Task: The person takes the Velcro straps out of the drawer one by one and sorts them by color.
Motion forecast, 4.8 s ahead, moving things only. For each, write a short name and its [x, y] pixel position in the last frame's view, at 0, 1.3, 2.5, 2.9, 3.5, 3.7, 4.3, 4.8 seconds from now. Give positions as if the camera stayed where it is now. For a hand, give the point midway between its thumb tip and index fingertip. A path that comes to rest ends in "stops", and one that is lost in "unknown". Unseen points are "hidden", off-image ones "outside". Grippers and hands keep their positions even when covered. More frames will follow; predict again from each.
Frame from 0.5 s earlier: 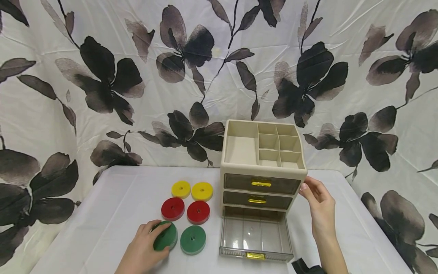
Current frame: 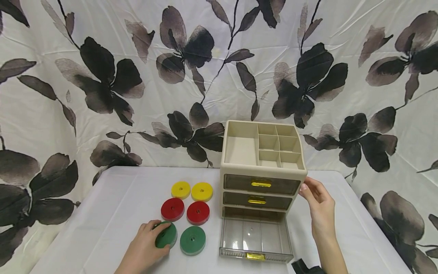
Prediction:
left hand: [165, 234] [169, 233] [215, 253] [225, 258] [244, 273] [247, 271] [248, 265] [248, 256]

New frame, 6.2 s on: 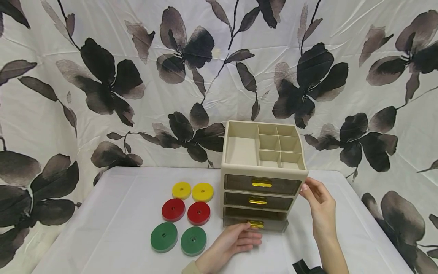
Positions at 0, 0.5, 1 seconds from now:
left hand: [247, 226] [245, 218] [246, 217]

